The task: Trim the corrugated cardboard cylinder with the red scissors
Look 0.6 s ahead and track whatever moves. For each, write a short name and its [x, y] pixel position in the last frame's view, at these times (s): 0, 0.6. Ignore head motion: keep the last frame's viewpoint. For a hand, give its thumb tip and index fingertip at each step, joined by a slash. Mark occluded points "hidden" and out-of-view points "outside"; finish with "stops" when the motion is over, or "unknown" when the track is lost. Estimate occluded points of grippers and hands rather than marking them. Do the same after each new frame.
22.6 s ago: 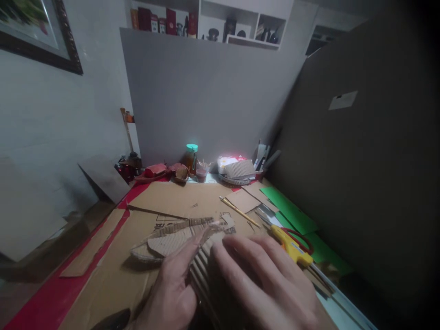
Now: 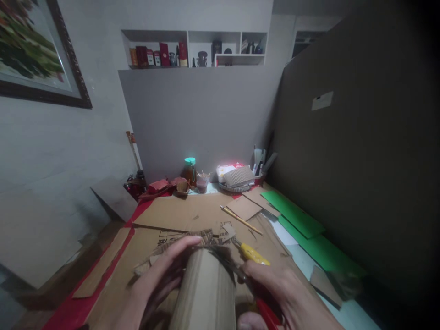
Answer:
corrugated cardboard cylinder: [206, 291] [213, 301]
left hand: outside/[200, 244] [190, 242]/[209, 227]
right hand: [229, 323]/[250, 309] [248, 318]/[263, 318]

